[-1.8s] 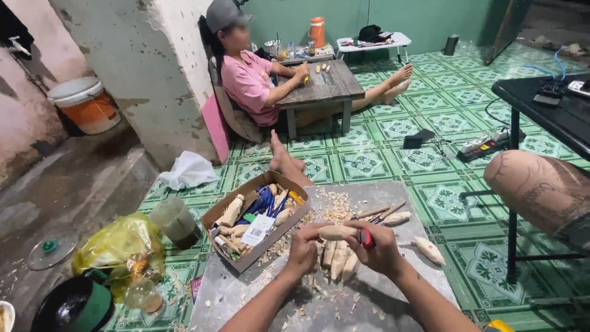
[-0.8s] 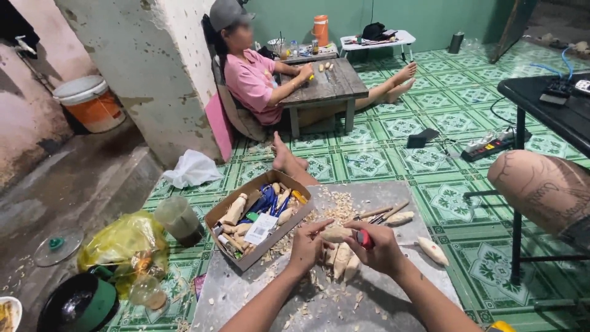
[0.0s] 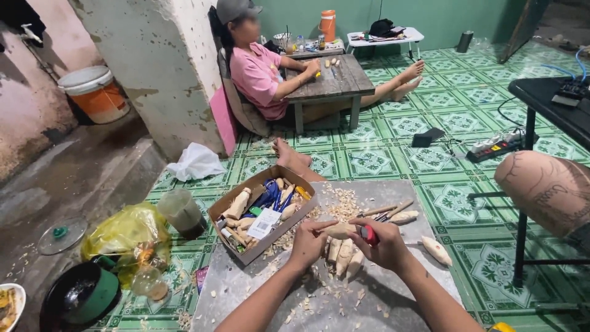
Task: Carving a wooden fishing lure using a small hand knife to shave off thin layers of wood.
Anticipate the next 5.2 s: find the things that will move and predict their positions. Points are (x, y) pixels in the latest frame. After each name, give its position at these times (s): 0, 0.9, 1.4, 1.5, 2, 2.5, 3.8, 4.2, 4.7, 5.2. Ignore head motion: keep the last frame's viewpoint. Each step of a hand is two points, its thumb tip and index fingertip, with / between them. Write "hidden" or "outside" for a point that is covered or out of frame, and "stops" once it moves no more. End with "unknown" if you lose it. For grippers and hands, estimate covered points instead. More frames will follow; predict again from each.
pale wooden lure blank: (339, 230) (337, 235) (337, 237) (337, 239) (332, 241) (333, 229) (327, 231) (326, 231) (317, 222) (326, 232)
red-handled carving knife: (369, 234) (363, 235) (361, 236) (360, 237) (355, 237) (361, 226) (347, 238) (348, 235) (358, 224) (348, 234)
left hand: (323, 234)/(336, 222) (319, 232)/(336, 230) (319, 233)/(336, 223) (317, 233)/(331, 239) (340, 245)/(350, 228) (340, 238)/(339, 221) (348, 239)/(341, 235) (348, 241)/(334, 240) (336, 226)/(322, 233) (348, 239)/(335, 235)
right hand: (352, 234)/(350, 225) (348, 235)/(346, 227) (347, 239)/(345, 231) (346, 241)/(344, 233) (341, 244)/(342, 235) (347, 229)/(345, 211) (345, 247)/(340, 235) (347, 244)/(339, 226) (349, 232)/(350, 220) (346, 244)/(344, 231)

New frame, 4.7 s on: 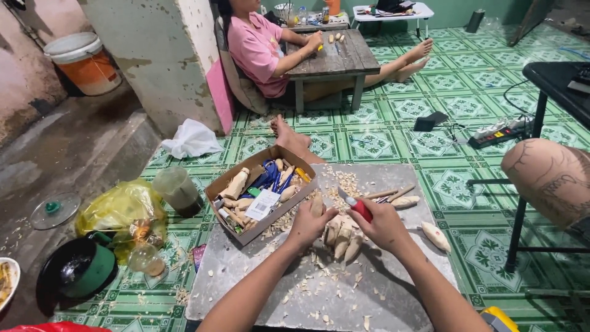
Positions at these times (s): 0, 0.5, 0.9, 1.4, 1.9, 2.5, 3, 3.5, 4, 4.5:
pale wooden lure blank: (317, 205) (326, 215) (328, 216) (325, 214) (317, 205) (324, 211) stops
red-handled carving knife: (359, 207) (349, 217) (348, 224) (347, 220) (354, 210) (349, 219) stops
left hand: (336, 210)/(322, 216) (348, 223)/(335, 218) (350, 230)/(341, 225) (346, 229)/(338, 225) (338, 210)/(322, 215) (344, 221)/(332, 218) (344, 222)/(332, 214) (347, 228)/(337, 220) (348, 231)/(332, 223) (348, 221)/(331, 218)
right hand: (350, 215)/(351, 203) (346, 228)/(345, 215) (343, 234)/(339, 221) (343, 229)/(342, 213) (347, 219)/(350, 206) (346, 229)/(344, 217) (345, 230)/(343, 221) (345, 235)/(343, 225) (343, 232)/(342, 219) (346, 230)/(348, 221)

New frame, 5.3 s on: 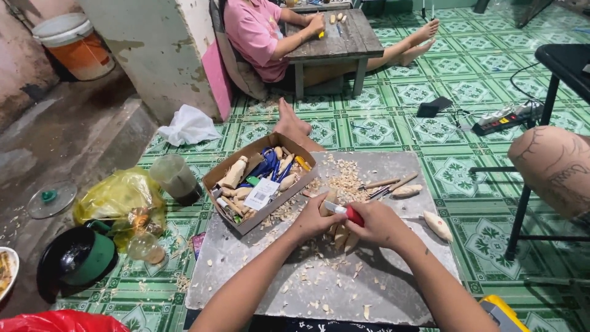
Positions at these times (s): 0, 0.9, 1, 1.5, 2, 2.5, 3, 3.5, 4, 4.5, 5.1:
pale wooden lure blank: (327, 203) (324, 203) (323, 203) (323, 202) (328, 205) (326, 202) (323, 202) (329, 205) (329, 208) (326, 206) (315, 200)
left hand: (349, 220)/(337, 210) (348, 214)/(330, 211) (348, 211)/(329, 211) (346, 208)/(330, 204) (349, 219)/(333, 213) (353, 212)/(333, 211) (345, 207)/(333, 206) (345, 221)/(339, 212) (349, 222)/(336, 216) (353, 215)/(337, 213) (344, 203)/(322, 205)
right hand: (346, 225)/(347, 215) (347, 220)/(348, 205) (348, 219)/(348, 204) (349, 217)/(348, 205) (349, 224)/(346, 214) (349, 220)/(348, 204) (347, 217)/(350, 204) (347, 224)/(347, 213) (347, 225)/(345, 213) (351, 223)/(350, 205) (350, 216)/(351, 202)

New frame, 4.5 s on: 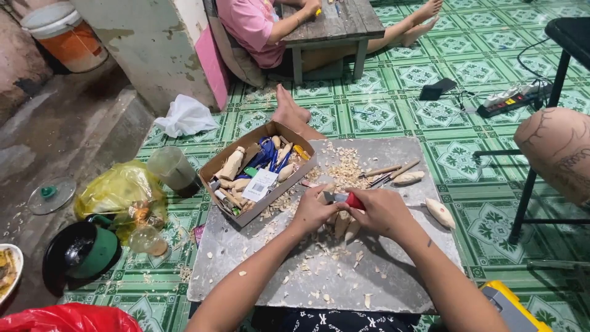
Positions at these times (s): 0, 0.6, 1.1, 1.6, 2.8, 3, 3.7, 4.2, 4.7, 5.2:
pale wooden lure blank: (324, 196) (313, 190) (323, 194) (327, 197) (321, 189) (324, 193) (328, 196) (326, 194) (324, 193) (328, 197)
left hand: (352, 204)/(336, 203) (343, 192)/(320, 194) (348, 208)/(335, 196) (349, 212)/(334, 205) (348, 198)/(325, 199) (354, 203)/(335, 200) (350, 212)/(336, 207) (351, 204)/(332, 204) (350, 203)/(333, 202) (350, 214)/(341, 208)
right hand: (350, 212)/(349, 194) (350, 205)/(350, 191) (348, 214)/(345, 196) (342, 216)/(341, 199) (349, 208)/(361, 203) (347, 211)/(358, 206) (347, 215)/(357, 209) (346, 210)/(359, 208) (346, 207)/(360, 205) (346, 216)/(356, 215)

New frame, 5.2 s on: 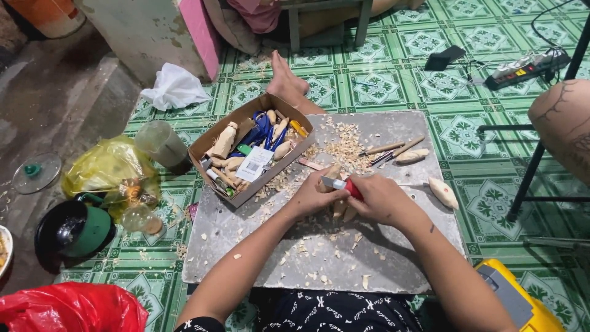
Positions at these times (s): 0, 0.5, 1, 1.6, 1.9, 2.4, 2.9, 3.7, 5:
red-handled carving knife: (348, 186) (349, 183) (356, 174) (350, 187) (349, 188) (349, 190) (348, 189) (351, 182) (352, 181)
left hand: (351, 197)/(341, 189) (349, 190)/(333, 189) (347, 179)/(326, 183) (349, 196)/(340, 189) (353, 201)/(342, 191) (351, 201)/(339, 195) (351, 198)/(341, 192) (350, 187)/(334, 188) (347, 187)/(334, 184)
right hand: (346, 198)/(357, 197) (347, 196)/(359, 193) (350, 183)/(363, 185) (348, 198)/(358, 195) (345, 202)/(357, 199) (347, 204)/(356, 200) (348, 202)/(357, 198) (347, 193)/(361, 190) (347, 193)/(359, 191)

